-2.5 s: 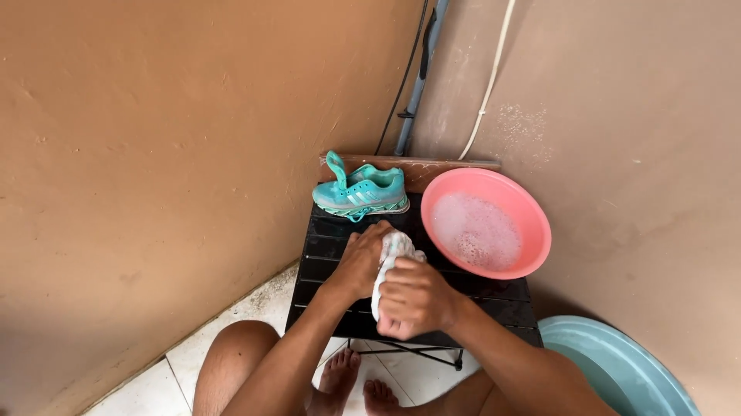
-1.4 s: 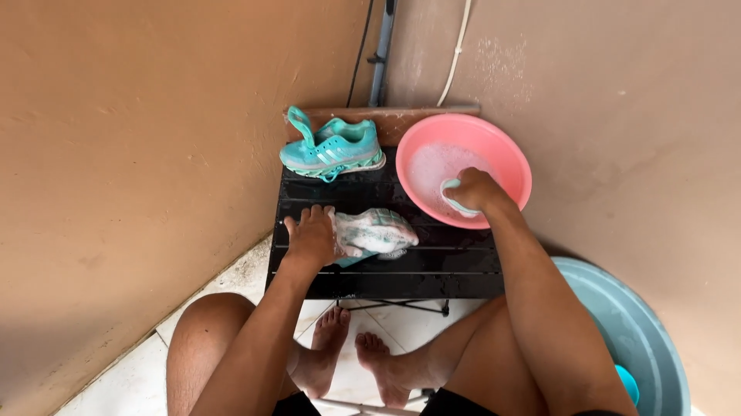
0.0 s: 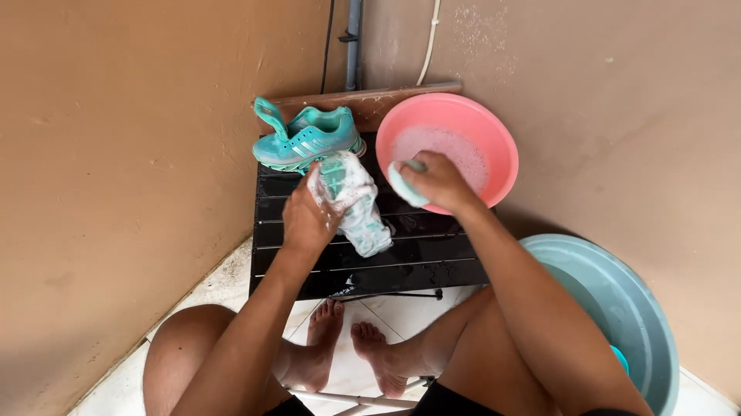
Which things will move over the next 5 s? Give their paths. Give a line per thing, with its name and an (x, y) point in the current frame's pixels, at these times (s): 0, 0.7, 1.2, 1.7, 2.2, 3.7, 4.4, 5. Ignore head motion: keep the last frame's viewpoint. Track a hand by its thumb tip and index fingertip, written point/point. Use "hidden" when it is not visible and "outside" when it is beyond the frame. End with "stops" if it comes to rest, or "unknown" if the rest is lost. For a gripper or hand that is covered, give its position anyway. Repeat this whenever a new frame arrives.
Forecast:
soapy turquoise sneaker: (353, 205) (324, 203) (314, 212) (310, 202) (315, 214) (314, 216) (320, 215) (322, 216)
light teal scrub brush: (406, 184) (353, 195) (336, 217) (317, 245) (339, 216) (334, 222) (342, 205) (334, 203)
left hand: (352, 201)/(323, 166) (277, 150)/(301, 144) (292, 163)/(312, 153) (286, 161)/(298, 160) (289, 175)/(300, 170) (289, 170)/(302, 167) (302, 169)/(310, 161) (299, 176)/(307, 169)
right hand: (402, 167)/(408, 172) (365, 173)/(360, 200) (339, 198)/(348, 219) (323, 226)/(332, 249) (350, 206)/(352, 225) (339, 211)/(340, 231) (353, 194)/(352, 216) (341, 191)/(348, 216)

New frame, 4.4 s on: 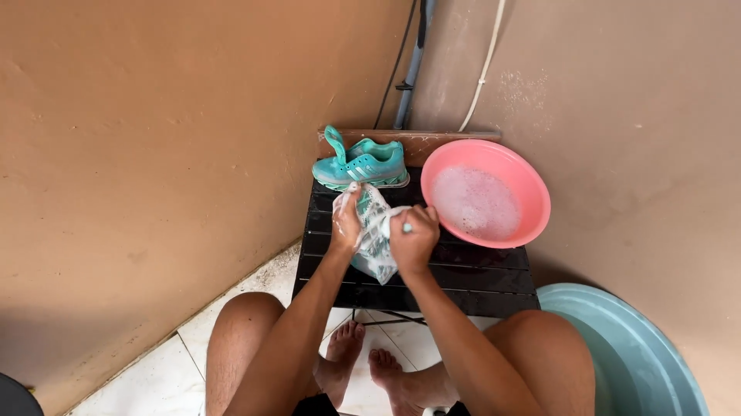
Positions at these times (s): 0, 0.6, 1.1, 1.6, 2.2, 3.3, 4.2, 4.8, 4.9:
light teal scrub brush: (395, 222) (390, 217) (386, 219) (369, 225) (380, 218) (376, 226) (365, 245) (382, 235) (366, 251)
left hand: (361, 188)/(367, 183) (354, 195)/(361, 190) (358, 200)/(368, 200) (382, 213)/(367, 198) (387, 211)/(375, 195) (381, 208)/(373, 194) (354, 194)/(356, 187) (350, 193)/(349, 185) (345, 193)/(347, 187)
right hand: (405, 213)/(402, 232) (398, 207)/(401, 230) (390, 208)/(394, 226) (372, 217)/(377, 238) (383, 203)/(389, 218) (381, 214)/(386, 233) (368, 235)/(374, 255) (387, 221)/(389, 241) (364, 246)/(375, 265)

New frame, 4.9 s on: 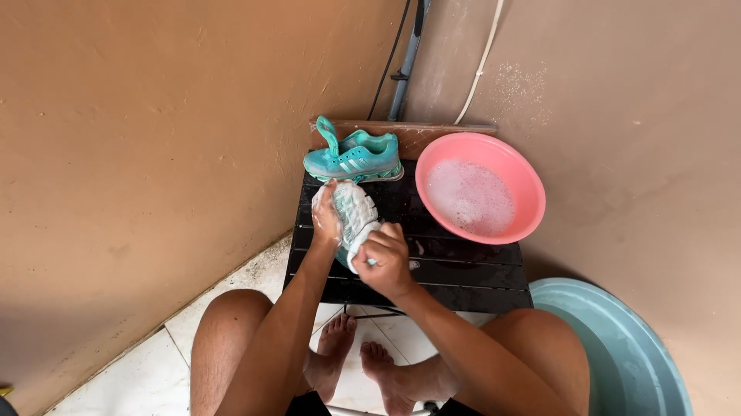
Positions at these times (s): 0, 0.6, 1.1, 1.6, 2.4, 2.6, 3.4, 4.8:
soapy turquoise sneaker: (354, 220) (348, 216) (359, 222) (367, 228) (375, 239) (371, 222) (375, 228) (375, 212)
light teal scrub brush: (360, 248) (359, 250) (386, 221) (384, 230) (386, 212) (384, 246) (393, 222) (393, 225)
left hand: (339, 187)/(340, 181) (351, 187)/(350, 182) (346, 183)/(356, 175) (361, 185)/(373, 184) (382, 189)/(383, 190) (375, 185)/(379, 187) (375, 183)/(379, 184) (368, 187)/(387, 180)
right hand: (358, 244)/(369, 263) (364, 233)/(372, 257) (386, 194)/(393, 212) (399, 203)/(394, 221) (410, 190)/(400, 212) (403, 227)/(399, 241) (419, 208)/(409, 216) (396, 219)/(391, 237)

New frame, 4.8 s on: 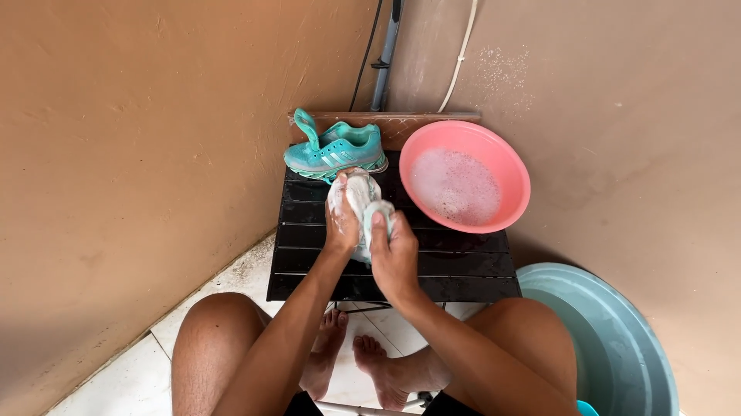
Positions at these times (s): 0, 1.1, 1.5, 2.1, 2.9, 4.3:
soapy turquoise sneaker: (360, 208) (357, 213) (356, 212) (352, 210) (349, 211) (344, 214)
light teal scrub brush: (379, 221) (373, 238) (372, 220) (364, 229) stops
left hand: (351, 183)/(372, 175) (343, 185)/(369, 180) (344, 185)/(374, 184) (336, 184)/(364, 180) (333, 187)/(355, 179) (336, 188)/(345, 179)
right hand: (381, 214)/(377, 233) (376, 229)/(373, 253) (370, 211)/(370, 236) (366, 225)/(361, 247) (361, 219)/(366, 241) (380, 199)/(375, 218)

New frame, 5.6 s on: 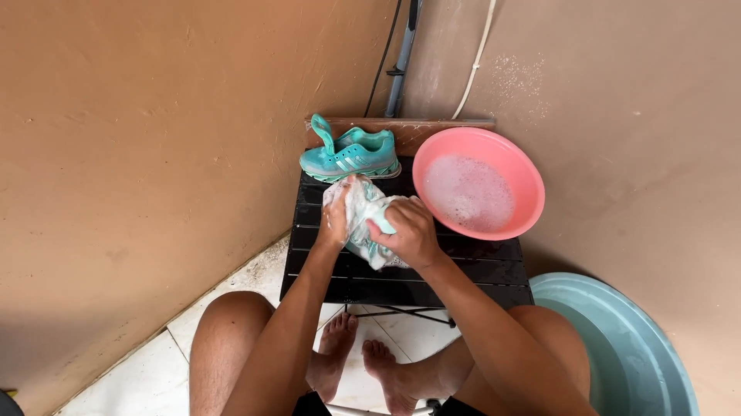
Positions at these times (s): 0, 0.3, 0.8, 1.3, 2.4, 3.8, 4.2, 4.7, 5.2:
soapy turquoise sneaker: (364, 223) (369, 224) (386, 232) (385, 228) (379, 229) (374, 229) (373, 223) (371, 208) (369, 223)
light teal scrub brush: (384, 216) (389, 210) (424, 205) (407, 206) (394, 209) (378, 203) (377, 207) (368, 236) (381, 198)
left hand: (363, 209)/(353, 188) (364, 206)/(366, 194) (396, 204)/(405, 201) (389, 192)/(409, 200) (389, 205)/(403, 200) (365, 187)/(368, 174) (369, 185)/(375, 177) (360, 178)/(375, 178) (376, 187)/(378, 177)
right hand: (369, 219)/(390, 225) (390, 200)/(394, 216) (425, 206)/(434, 223) (395, 220)/(413, 239) (383, 243)/(399, 244) (373, 216)/(388, 225) (360, 245)/(369, 240) (359, 255)/(373, 259) (377, 212)/(386, 222)

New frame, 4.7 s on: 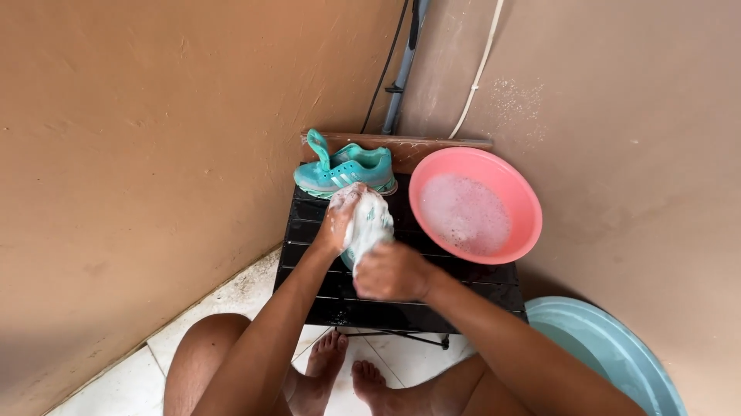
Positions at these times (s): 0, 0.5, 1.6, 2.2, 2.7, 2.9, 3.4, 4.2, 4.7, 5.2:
soapy turquoise sneaker: (368, 225) (365, 240) (371, 246) (380, 223) (382, 244) (384, 246) (381, 233) (387, 248) stops
light teal scrub brush: (364, 257) (379, 218) (369, 221) (367, 261) (409, 208) (406, 221) (379, 265) (405, 229) (383, 259) (411, 213)
left hand: (358, 195)/(372, 195) (373, 204)/(376, 194) (376, 213)/(375, 193) (387, 209)/(377, 192) (394, 216)/(397, 203) (415, 266)/(401, 208) (410, 262)/(403, 199) (412, 270)/(412, 209) (410, 268)/(409, 211) (405, 265)/(404, 210)
right hand: (354, 276)/(369, 280) (374, 231)/(383, 243) (379, 220)/(389, 233) (369, 257)/(382, 273) (407, 196)/(419, 214) (406, 209)/(420, 227) (379, 253)/(389, 269) (406, 213)/(417, 233) (389, 253)/(399, 266) (421, 190)/(430, 217)

